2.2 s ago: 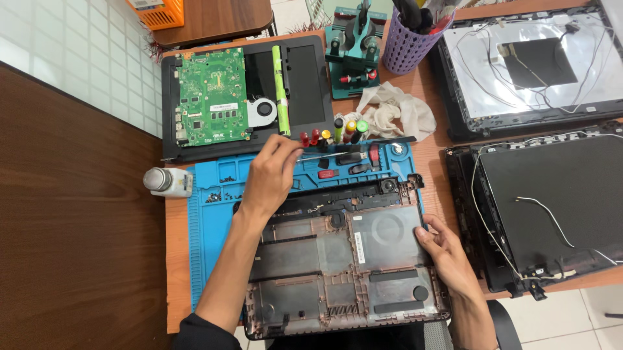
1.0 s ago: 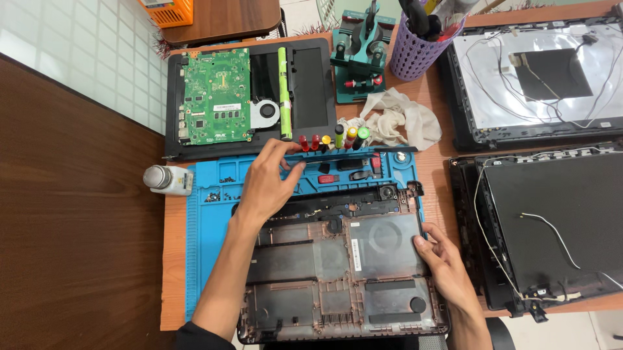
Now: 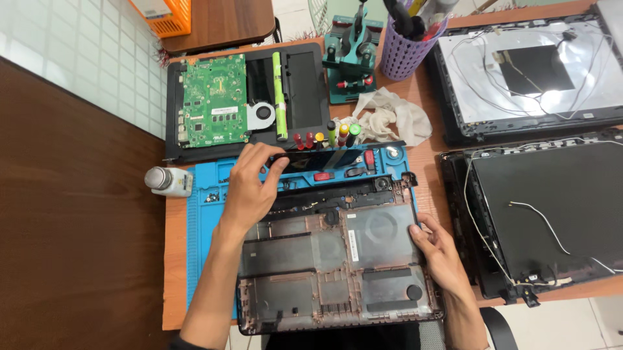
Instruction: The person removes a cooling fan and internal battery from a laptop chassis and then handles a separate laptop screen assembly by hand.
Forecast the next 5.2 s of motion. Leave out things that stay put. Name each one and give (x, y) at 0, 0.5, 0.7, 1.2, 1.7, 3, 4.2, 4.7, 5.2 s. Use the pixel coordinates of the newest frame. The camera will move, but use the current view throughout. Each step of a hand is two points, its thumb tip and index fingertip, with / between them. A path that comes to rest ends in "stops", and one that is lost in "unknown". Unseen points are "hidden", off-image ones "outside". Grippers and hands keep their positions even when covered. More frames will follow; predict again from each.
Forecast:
black laptop bottom case with copper-toned interior: (333, 256) (325, 244) (329, 241) (321, 233) (321, 233) (321, 233) (321, 233) (321, 233) (338, 232)
thin black card with gold pattern: (319, 160) (316, 162) (331, 145) (374, 22) outside (405, 20) (403, 8) (403, 8) hidden
purple perforated cup of tools: (407, 49) (407, 49) (407, 49) (407, 49) (399, 48) (394, 69) (391, 68) (407, 63) (407, 63)
left hand: (285, 159)/(282, 154) (284, 148)/(277, 142) (290, 141)/(282, 130) (319, 28)/(325, 12) outside (383, 11)/(404, 13) (341, 30)/outside (307, 131)/(304, 125) (255, 224)/(252, 213)
right hand: (412, 229)/(407, 220) (401, 217)/(411, 209) (406, 215)/(415, 206) (425, 86)/(458, 28) (397, 59)/(430, 5) (400, 84)/(420, 14) (400, 84)/(430, 17) (423, 130)/(432, 110) (403, 228)/(423, 200)

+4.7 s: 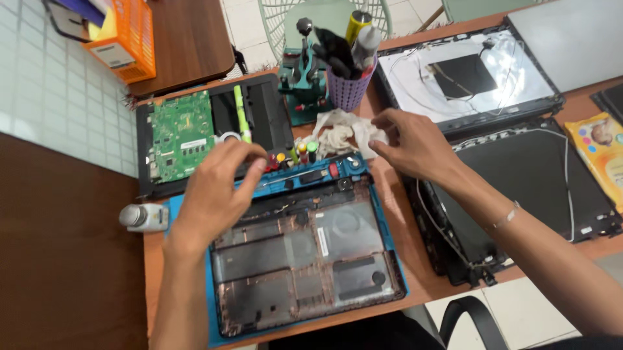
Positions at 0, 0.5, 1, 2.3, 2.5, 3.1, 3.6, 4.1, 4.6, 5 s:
black laptop bottom case with copper-toned interior: (304, 255) (316, 250) (317, 249) (316, 279) (317, 279) (298, 233) (298, 258) (273, 259) (213, 150) (186, 115)
left hand: (261, 163)/(258, 158) (229, 254)/(226, 244) (234, 277)/(216, 266) (218, 301)/(203, 280) (221, 301)/(206, 281) (194, 280)/(203, 277) (206, 277)/(203, 265) (154, 264)/(157, 256) (57, 160)/(63, 151) (66, 110)/(62, 100)
right hand: (372, 146)/(379, 126) (371, 237)/(386, 209) (372, 240)/(389, 218) (390, 262)/(391, 253) (389, 265)/(391, 254) (387, 213)/(388, 211) (371, 228)/(373, 212) (352, 226)/(370, 209) (293, 93)/(310, 86) (274, 99)/(273, 79)

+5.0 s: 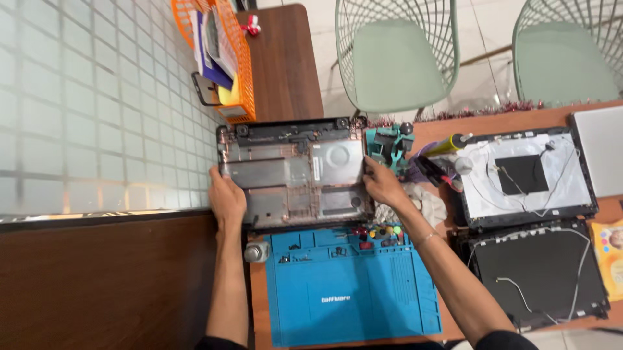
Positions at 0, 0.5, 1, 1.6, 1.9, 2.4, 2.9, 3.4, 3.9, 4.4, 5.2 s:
black laptop screen assembly with white cable: (533, 277) (533, 277) (533, 277) (533, 277) (533, 277) (533, 277) (533, 277) (533, 277) (533, 277) (533, 277) (487, 264)
left hand: (226, 175)/(220, 163) (237, 173)/(232, 165) (249, 176)/(242, 171) (254, 180)/(245, 170) (255, 179)/(246, 169) (264, 190)/(257, 177) (326, 251)/(325, 250) (381, 267)/(381, 263) (421, 293)/(419, 291) (460, 300)/(456, 297) (457, 287)/(446, 284)
right hand: (364, 175)/(364, 155) (359, 185)/(361, 169) (358, 186)/(366, 169) (359, 182)/(370, 165) (359, 184)/(370, 168) (377, 188)/(381, 170) (433, 245)/(430, 235) (415, 269)/(414, 256) (452, 312)/(452, 297) (557, 312)/(561, 300) (573, 276)/(575, 268)

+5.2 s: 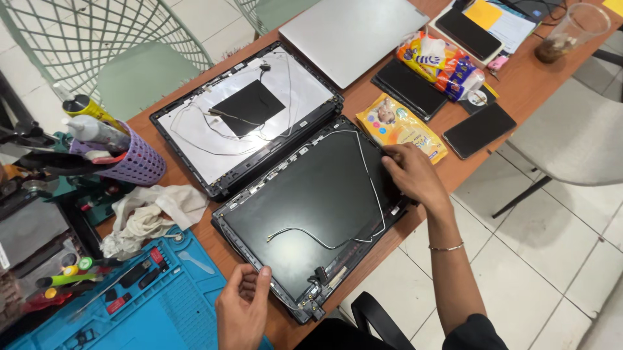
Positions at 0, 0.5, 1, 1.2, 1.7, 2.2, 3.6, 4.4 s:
black laptop screen assembly with white cable: (313, 212) (324, 210) (324, 209) (318, 215) (229, 285) outside (158, 345) (161, 345)
left hand: (268, 268)/(262, 274) (267, 266)/(268, 274) (252, 271)/(252, 278) (234, 286)/(236, 292) outside outside outside outside
right hand: (385, 160)/(387, 150) (397, 155)/(397, 145) (402, 149)/(401, 144) (393, 158)/(392, 152) (315, 223)/(317, 208) (231, 297)/(238, 280) (230, 283)/(228, 273) (229, 297)/(235, 271)

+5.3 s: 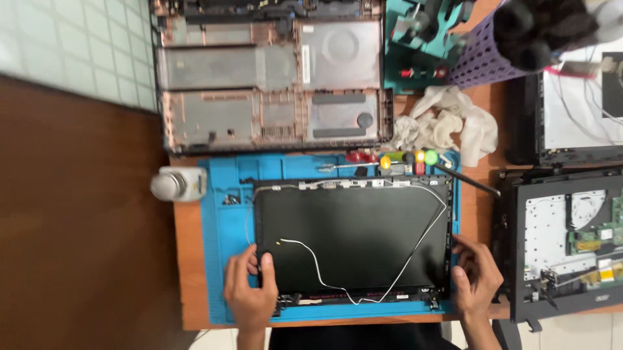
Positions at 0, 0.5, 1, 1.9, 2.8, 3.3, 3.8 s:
left hand: (266, 255)/(255, 246) (259, 258)/(251, 249) (257, 251)/(249, 245) (259, 252)/(248, 241) (256, 239)/(245, 231) (260, 249)/(248, 238) (262, 248)/(250, 237)
right hand: (455, 261)/(458, 237) (446, 261)/(449, 241) (443, 255)/(448, 240) (439, 257)/(450, 239) (439, 242)/(449, 224) (442, 250)/(454, 231) (445, 256)/(456, 238)

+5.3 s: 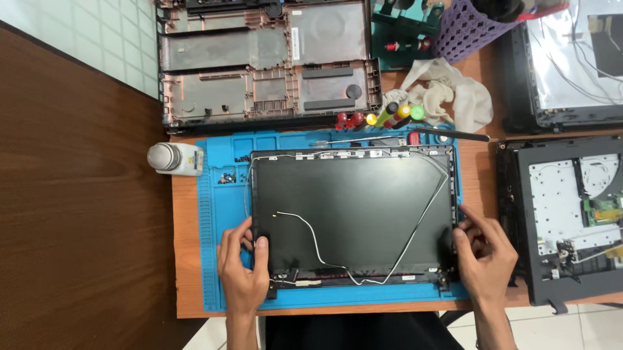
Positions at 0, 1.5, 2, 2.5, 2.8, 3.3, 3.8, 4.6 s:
left hand: (265, 239)/(253, 221) (269, 245)/(252, 229) (312, 220)/(312, 192) (299, 180)/(305, 167) (270, 172)/(272, 163) (271, 168)/(269, 163) (263, 162)/(263, 161) (283, 165)/(279, 162)
right hand: (458, 231)/(464, 208) (454, 234)/(455, 211) (423, 213)/(431, 188) (414, 177)/(420, 170) (415, 176)/(421, 170) (421, 171)/(423, 161) (428, 167)/(429, 151) (378, 190)/(377, 174)

